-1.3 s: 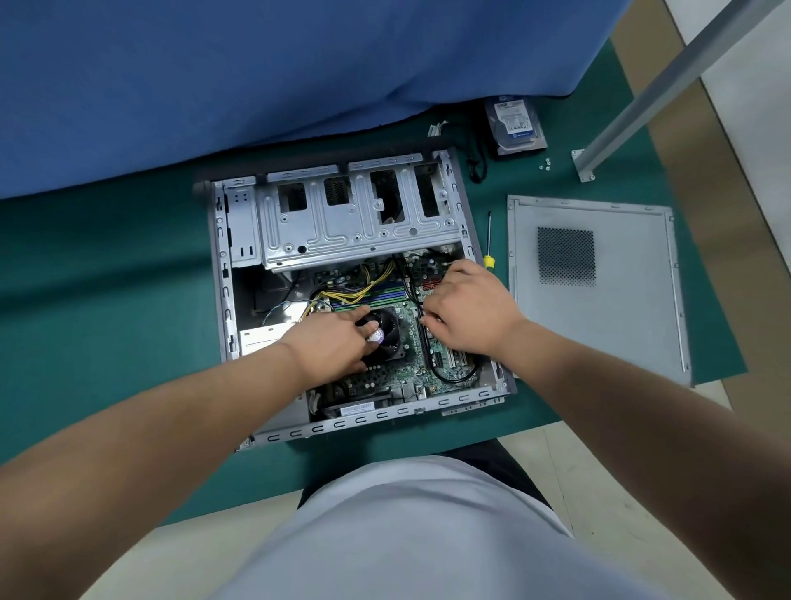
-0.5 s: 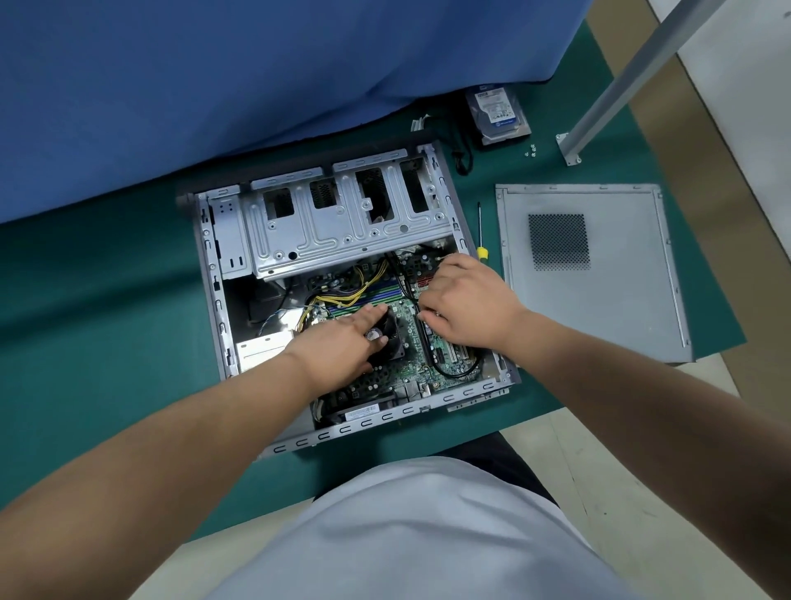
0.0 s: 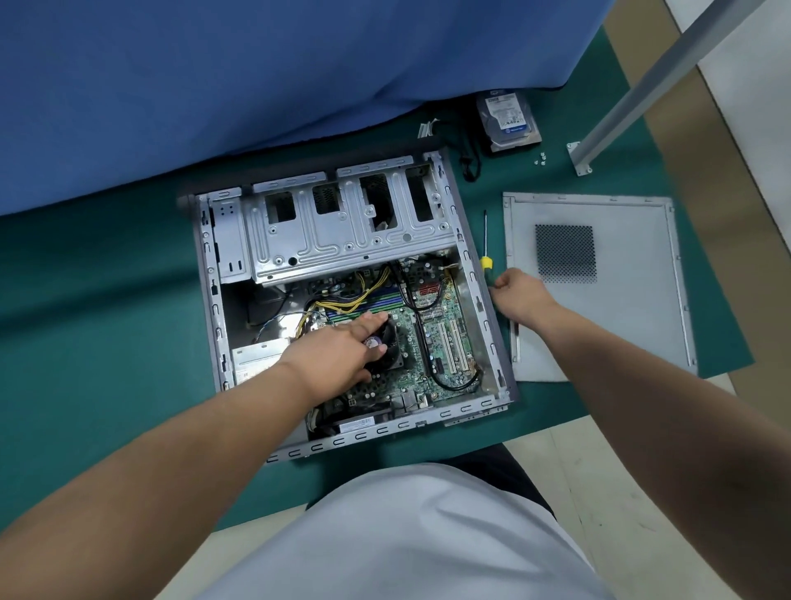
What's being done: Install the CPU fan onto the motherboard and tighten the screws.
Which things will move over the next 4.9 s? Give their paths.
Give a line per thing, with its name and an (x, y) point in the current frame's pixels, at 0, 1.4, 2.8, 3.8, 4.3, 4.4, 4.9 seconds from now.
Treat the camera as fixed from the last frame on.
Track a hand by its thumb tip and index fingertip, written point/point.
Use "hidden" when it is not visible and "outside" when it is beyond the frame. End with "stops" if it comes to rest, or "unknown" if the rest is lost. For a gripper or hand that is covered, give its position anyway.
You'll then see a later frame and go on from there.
yellow and green screwdriver: (487, 264) (445, 266) (407, 309) (404, 307) (405, 313) stops
right hand: (488, 289)/(496, 292) (488, 277)/(493, 246) (444, 287)/(398, 293) (401, 288)/(418, 275) (414, 311)/(399, 292) (399, 288)/(427, 286) (431, 311)/(398, 297)

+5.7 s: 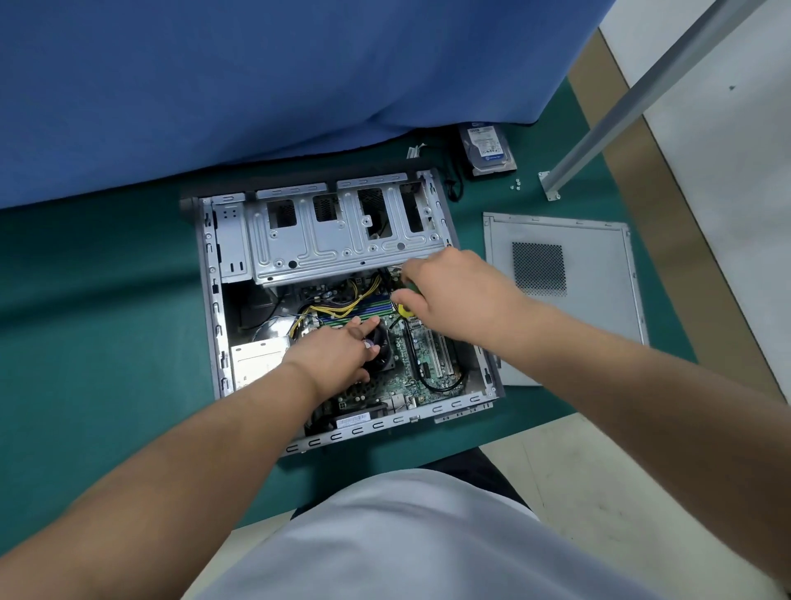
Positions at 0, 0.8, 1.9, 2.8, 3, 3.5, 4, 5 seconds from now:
yellow and green screwdriver: (404, 309) (404, 309) (417, 320) (427, 350) (427, 348) (426, 348) (410, 356) (405, 352)
left hand: (365, 369)/(377, 342) (365, 370)/(377, 342) (366, 370)/(377, 341) (336, 361)/(375, 350) (334, 362)/(374, 351) (318, 357)/(374, 353) (333, 358)/(375, 338) (333, 360)/(375, 339)
right hand: (395, 287)/(413, 288) (386, 282)/(432, 296) (415, 305)/(433, 288) (429, 334)/(445, 320) (431, 333)/(447, 320) (431, 335)/(444, 321) (418, 366)/(401, 339) (438, 346)/(406, 336)

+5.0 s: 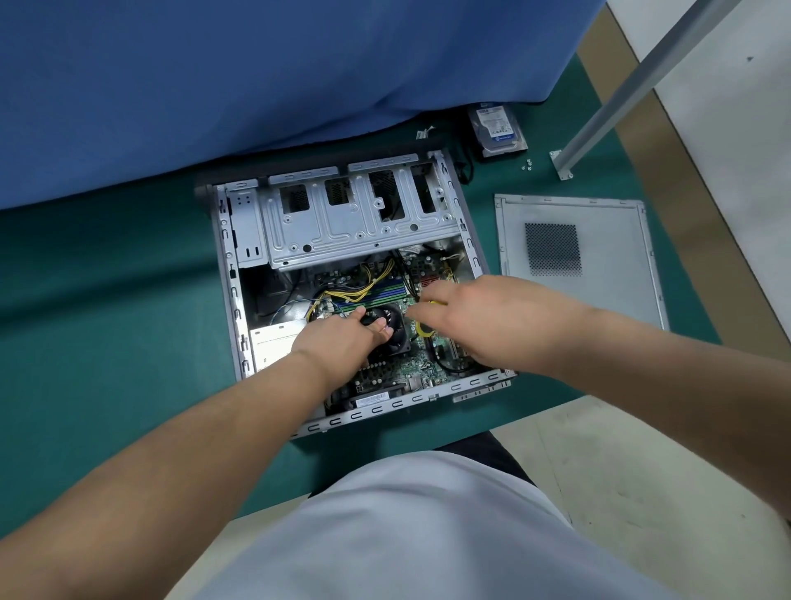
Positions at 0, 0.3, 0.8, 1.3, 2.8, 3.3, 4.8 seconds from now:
left hand: (350, 343)/(390, 322) (350, 344)/(391, 321) (353, 345)/(391, 322) (348, 345)/(389, 320) (345, 343)/(390, 323) (353, 344)/(390, 323) (369, 343)/(392, 323)
right hand: (456, 322)/(423, 313) (404, 291)/(452, 296) (432, 317)/(439, 304) (458, 321)/(415, 311) (444, 306)/(438, 295) (445, 318)/(420, 295) (422, 309)/(455, 308)

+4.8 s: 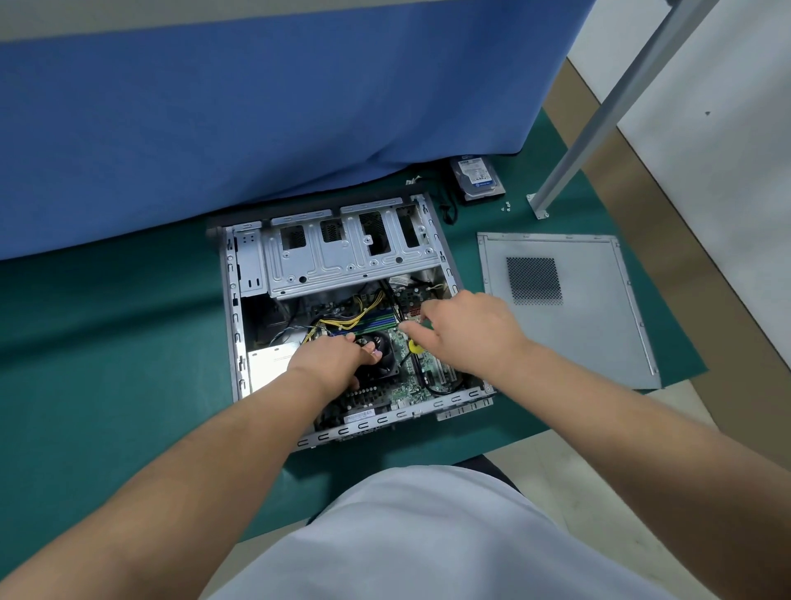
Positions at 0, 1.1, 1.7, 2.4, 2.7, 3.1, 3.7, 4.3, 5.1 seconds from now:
yellow and green screwdriver: (415, 345) (408, 348) (366, 321) (332, 329) (335, 334) (329, 331) (334, 336) (327, 332) (332, 325)
left hand: (359, 367)/(381, 348) (349, 377)/(380, 349) (437, 386)/(389, 361) (428, 403)/(382, 362) (429, 413)/(387, 364) (422, 410)/(383, 363) (436, 415)/(396, 368) (436, 412)/(395, 366) (424, 390)/(395, 364)
right hand: (401, 327)/(433, 327) (413, 339)/(409, 320) (366, 309)/(370, 290) (328, 318)/(329, 298) (332, 320)/(332, 302) (327, 323)/(326, 303) (308, 315)/(357, 311) (296, 312)/(344, 311) (303, 311)/(329, 296)

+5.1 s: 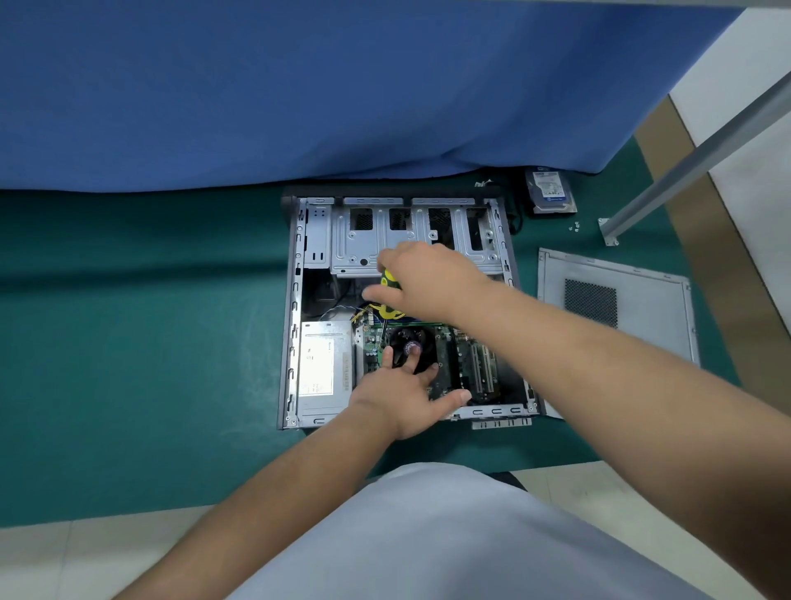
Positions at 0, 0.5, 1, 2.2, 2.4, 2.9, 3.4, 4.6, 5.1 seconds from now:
yellow and green screwdriver: (389, 309) (389, 312) (394, 321) (393, 324) (391, 323) (387, 321) (408, 312) (403, 348) (393, 350)
left hand: (467, 393)/(436, 361) (469, 394)/(438, 363) (471, 397)/(439, 365) (466, 395)/(437, 366) (465, 395)/(438, 367) (463, 394)/(436, 365) (428, 383)/(418, 363) (345, 357)/(343, 323) (345, 357)/(342, 322)
right hand: (366, 291)/(391, 280) (367, 283)/(406, 286) (378, 290)/(408, 289) (376, 293)/(405, 296) (373, 308)/(390, 286) (365, 301)/(392, 286) (412, 295)/(417, 283) (408, 340)/(403, 322) (366, 342)/(384, 324)

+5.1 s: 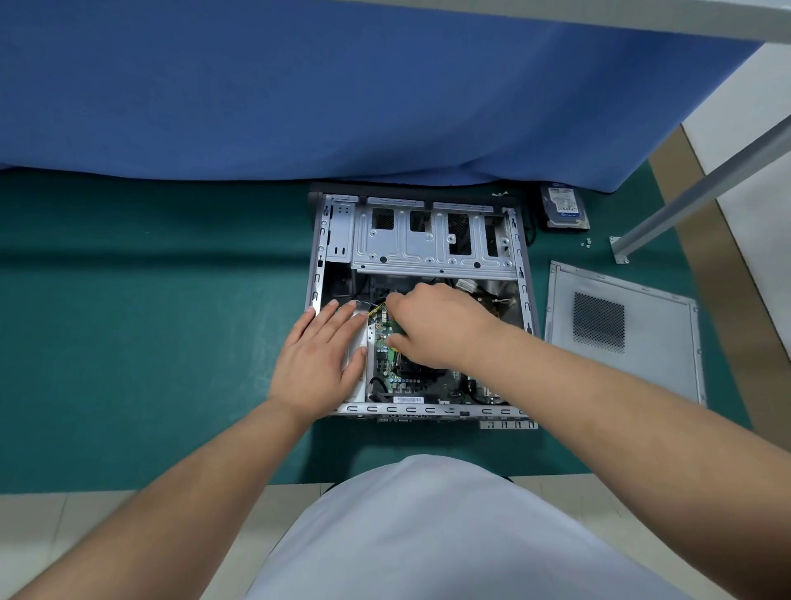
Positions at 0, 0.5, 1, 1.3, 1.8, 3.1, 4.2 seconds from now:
left hand: (359, 345)/(358, 313) (359, 352)/(359, 319) (353, 371)/(353, 334) stops
right hand: (382, 329)/(400, 314) (414, 326)/(378, 324) (384, 341)/(381, 315) (392, 334)/(409, 315) (399, 334)/(387, 314) (383, 330)/(407, 309) (396, 335)/(388, 317)

